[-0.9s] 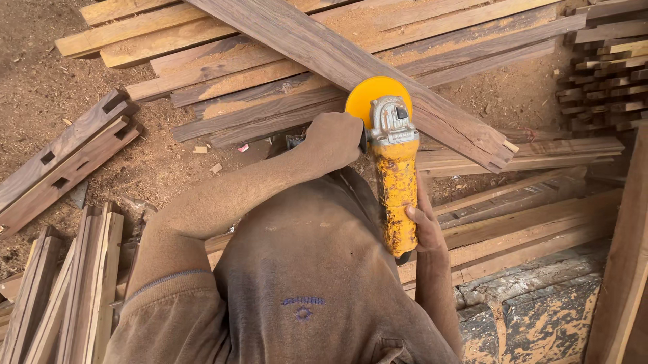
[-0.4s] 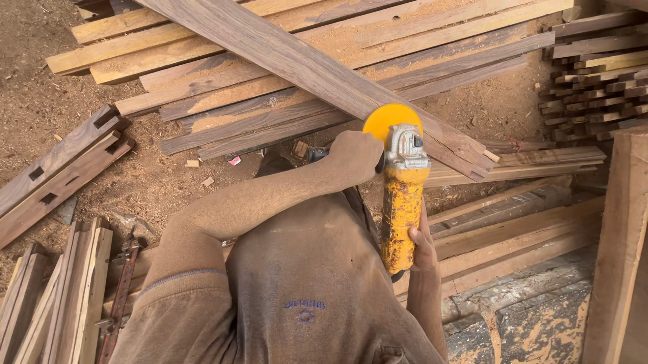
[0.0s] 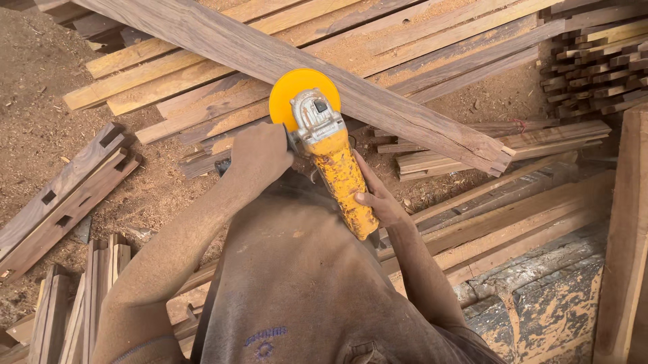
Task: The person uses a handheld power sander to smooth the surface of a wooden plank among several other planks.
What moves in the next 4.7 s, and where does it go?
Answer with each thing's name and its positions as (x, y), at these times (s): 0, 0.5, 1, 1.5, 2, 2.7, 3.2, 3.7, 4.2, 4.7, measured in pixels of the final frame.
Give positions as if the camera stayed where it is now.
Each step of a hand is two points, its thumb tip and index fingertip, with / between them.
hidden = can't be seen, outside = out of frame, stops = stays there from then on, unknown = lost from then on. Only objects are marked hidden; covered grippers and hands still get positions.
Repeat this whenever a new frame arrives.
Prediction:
yellow handheld power sander: (327, 150) (262, 123) (349, 143) (423, 165) (377, 134) (428, 151) (432, 159) (434, 153) (431, 160) (424, 164)
left hand: (283, 153)/(276, 147) (226, 129)/(205, 123) (305, 129)/(299, 120) (391, 135)/(389, 128) (343, 115)/(337, 108) (403, 119)/(401, 111) (410, 127)/(408, 120) (416, 125)/(414, 114) (415, 128)/(413, 121) (404, 132)/(398, 126)
right hand: (356, 195)/(354, 151) (295, 170)/(295, 126) (370, 189)/(371, 148) (428, 208)/(431, 174) (394, 187)/(396, 153) (440, 193)/(438, 171) (434, 198)/(438, 179) (441, 192)/(431, 177) stops

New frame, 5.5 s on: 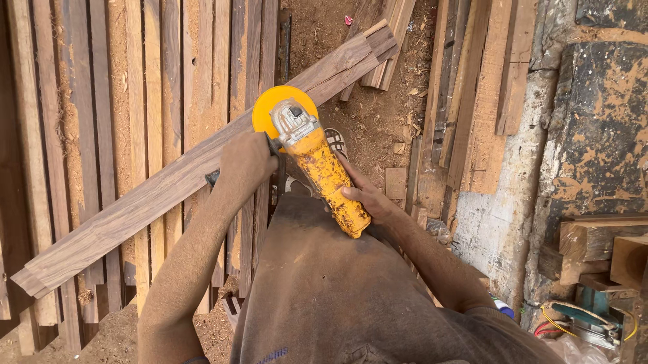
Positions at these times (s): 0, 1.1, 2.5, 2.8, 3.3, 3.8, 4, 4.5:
yellow handheld power sander: (308, 155) (305, 165) (384, 161) (323, 171) (134, 270) (216, 321) (240, 323) (272, 291)
left hand: (267, 157)/(261, 154) (266, 174)/(256, 168) (340, 148)/(335, 144) (281, 173)/(273, 170) (136, 279)/(141, 288) (240, 317)/(243, 316) (268, 310)/(272, 309) (288, 295)/(297, 289)
right hand: (343, 190)/(338, 154) (343, 206)/(335, 164) (406, 206)/(400, 164) (355, 214)/(346, 160) (165, 286)/(139, 243) (235, 303)/(201, 302) (234, 299)/(207, 315) (126, 211)/(38, 179)

